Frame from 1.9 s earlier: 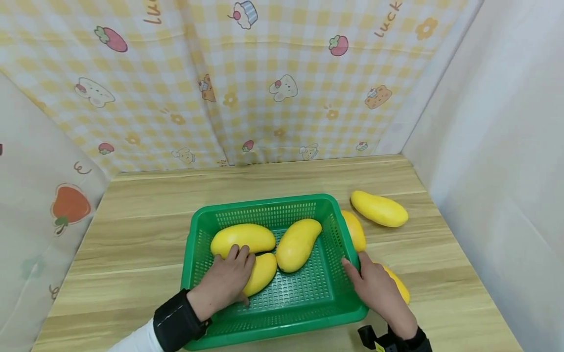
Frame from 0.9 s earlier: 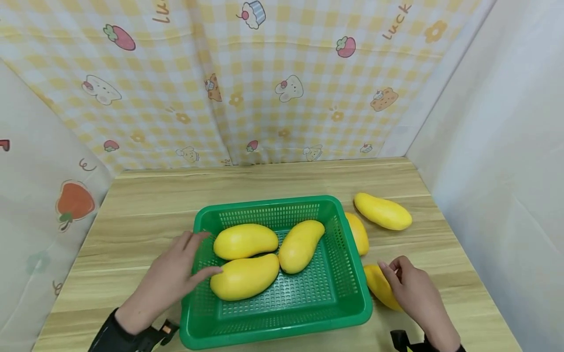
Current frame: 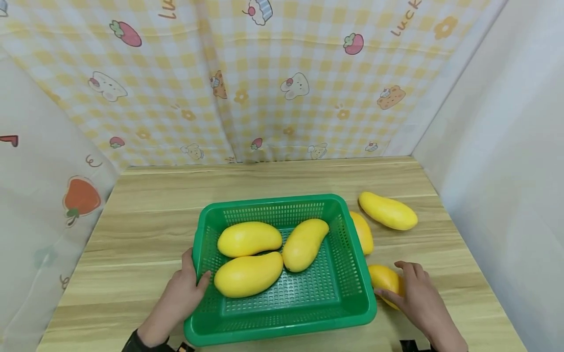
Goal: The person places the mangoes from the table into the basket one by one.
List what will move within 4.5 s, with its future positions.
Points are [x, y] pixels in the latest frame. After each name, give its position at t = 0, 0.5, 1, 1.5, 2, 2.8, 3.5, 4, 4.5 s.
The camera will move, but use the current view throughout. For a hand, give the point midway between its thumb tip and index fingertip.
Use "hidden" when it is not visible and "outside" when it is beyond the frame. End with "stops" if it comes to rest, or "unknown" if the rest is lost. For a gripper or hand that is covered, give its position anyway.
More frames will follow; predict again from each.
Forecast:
small orange-yellow mango: [388, 286] [387, 282] [391, 268] [364, 258] [333, 264] [319, 270] stops
right hand: [384, 279] [382, 282] [387, 267] [361, 259] [329, 267] [314, 273] [312, 266] stops

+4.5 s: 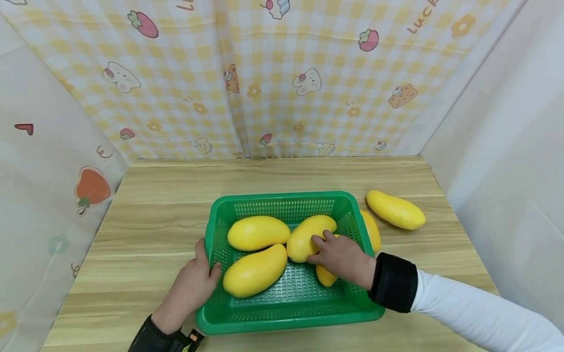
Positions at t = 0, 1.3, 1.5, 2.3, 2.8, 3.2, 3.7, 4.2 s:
small orange-yellow mango: [370, 231] [370, 231] [370, 231] [370, 231] [370, 230] [369, 228] [371, 230] [390, 212]
right hand: [319, 263] [325, 260] [329, 255] [373, 224] [373, 225] [366, 223] [367, 225] [388, 210]

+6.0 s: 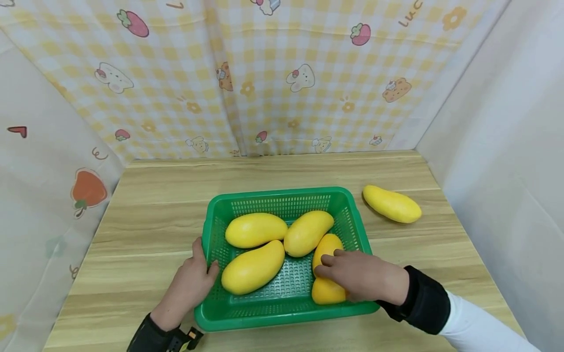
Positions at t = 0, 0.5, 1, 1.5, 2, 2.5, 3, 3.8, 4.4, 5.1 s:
small orange-yellow mango: [334, 287] [330, 285] [328, 283] stops
long yellow mango: [392, 204] [392, 204] [392, 204] [392, 204] [392, 204] [392, 204] [390, 204] [388, 205] [385, 211] [387, 215]
right hand: [332, 287] [322, 283] [319, 278] [317, 276] [320, 275] [358, 216] [383, 199] [392, 205] [394, 203] [384, 214]

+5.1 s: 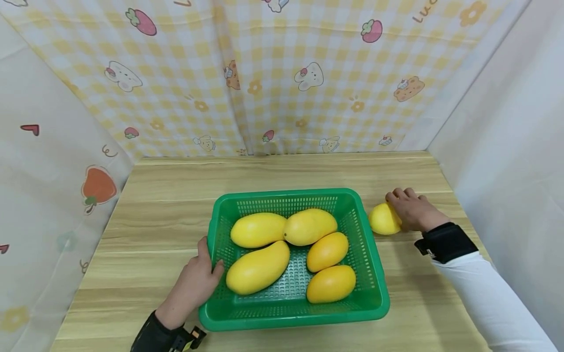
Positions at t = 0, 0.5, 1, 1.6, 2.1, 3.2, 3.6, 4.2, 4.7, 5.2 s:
long yellow mango: [396, 218] [397, 217] [411, 209] [391, 203] [335, 237] [274, 283] [264, 291] [275, 291] [270, 293] [267, 292]
right hand: [393, 217] [394, 220] [409, 209] [389, 203] [334, 235] [274, 283] [258, 291] [260, 290] [245, 287] [238, 283]

